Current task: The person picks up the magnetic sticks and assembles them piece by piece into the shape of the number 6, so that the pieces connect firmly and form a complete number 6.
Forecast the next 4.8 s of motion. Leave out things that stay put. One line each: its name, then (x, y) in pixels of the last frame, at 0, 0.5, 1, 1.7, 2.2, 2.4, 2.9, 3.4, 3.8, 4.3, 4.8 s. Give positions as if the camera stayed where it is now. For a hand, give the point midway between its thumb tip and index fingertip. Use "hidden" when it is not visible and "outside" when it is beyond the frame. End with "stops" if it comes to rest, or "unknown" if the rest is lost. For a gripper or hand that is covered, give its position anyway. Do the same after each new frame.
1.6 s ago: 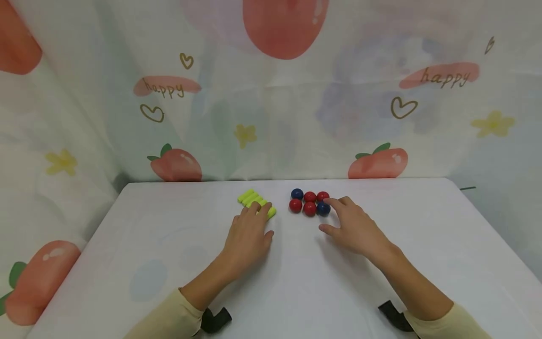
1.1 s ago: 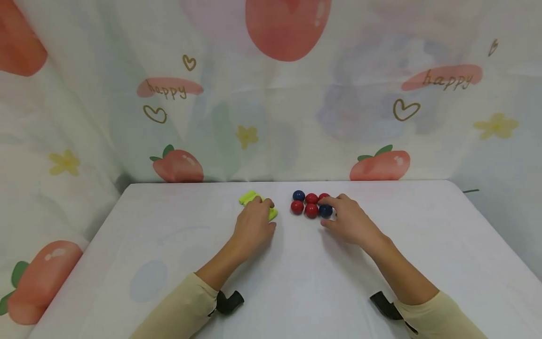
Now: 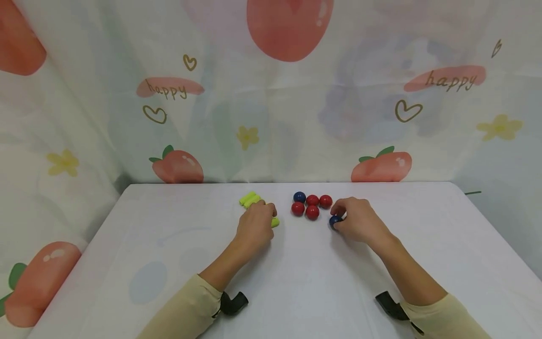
lime green magnetic stick: (274, 222) (277, 225) (285, 229) (295, 231) stops
blue magnetic ball: (335, 222) (333, 225) (326, 229) (317, 232) stops
left hand: (282, 223) (285, 225) (294, 229) (306, 231) (310, 232) (311, 232) (311, 232) (311, 231) (309, 228) (306, 209) (310, 207)
right hand: (341, 221) (340, 225) (333, 229) (324, 231) stops

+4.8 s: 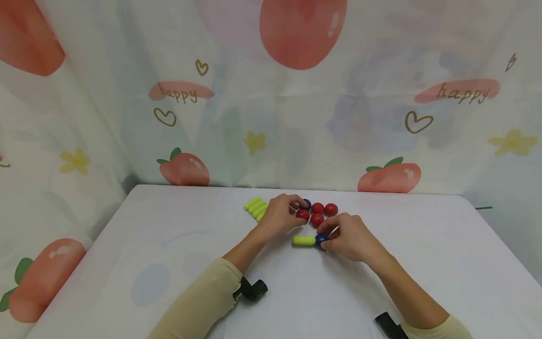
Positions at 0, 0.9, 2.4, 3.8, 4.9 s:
red magnetic ball: (302, 217) (299, 221) (282, 238) stops
left hand: (315, 214) (312, 220) (296, 239) (299, 239) (286, 225)

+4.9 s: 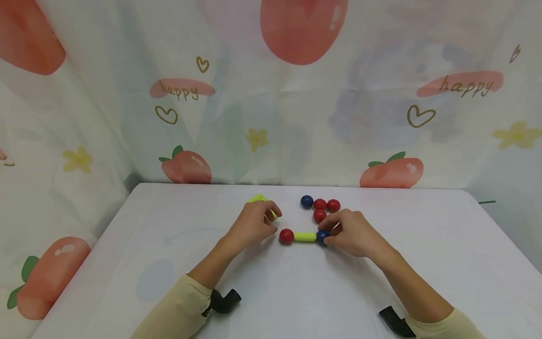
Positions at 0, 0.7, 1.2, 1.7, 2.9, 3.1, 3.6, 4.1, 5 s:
lime green magnetic stick: (274, 214) (276, 213) (278, 212) (276, 216) (282, 242) (285, 246) (287, 252) stops
left hand: (288, 221) (286, 213) (286, 214) (286, 216) (294, 236) (296, 240) (296, 245) stops

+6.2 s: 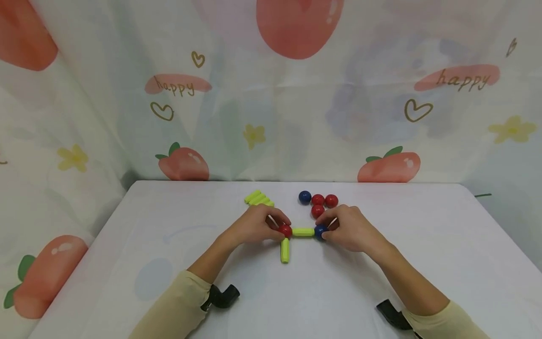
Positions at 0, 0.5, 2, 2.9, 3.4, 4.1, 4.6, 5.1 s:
red magnetic ball: (318, 211) (318, 211) (320, 215) (327, 216) (326, 216) (309, 243) (299, 262) (292, 270)
right hand: (328, 231) (328, 231) (329, 214) (336, 216) (334, 216) (317, 243) (308, 262) (300, 269)

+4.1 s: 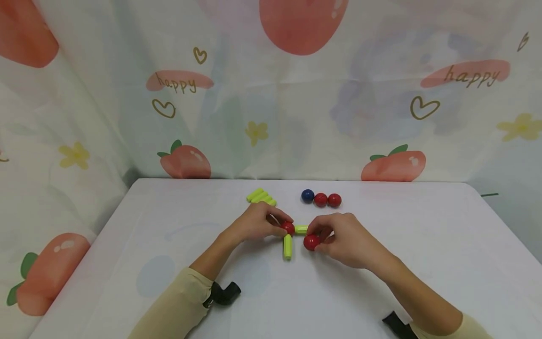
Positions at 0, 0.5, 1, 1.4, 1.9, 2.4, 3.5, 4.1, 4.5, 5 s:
red magnetic ball: (312, 242) (302, 262) (295, 269) (290, 268) stops
left hand: (300, 227) (299, 228) (299, 227) (299, 227) (299, 228) (299, 228) (299, 228) (298, 227) (287, 219) (283, 206)
right hand: (320, 242) (311, 262) (303, 269) (300, 269) (298, 267) (303, 259) (331, 228) stops

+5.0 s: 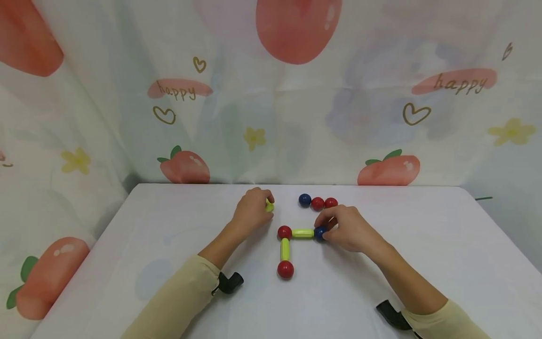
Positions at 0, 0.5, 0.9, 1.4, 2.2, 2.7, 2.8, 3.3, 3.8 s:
lime green magnetic stick: (269, 207) (271, 208) (272, 210) (270, 215) (265, 234) (269, 256) (271, 258) (281, 279) (286, 291)
left hand: (281, 209) (280, 209) (281, 211) (280, 215) (277, 233) (282, 248) (285, 252) (295, 271) (297, 282)

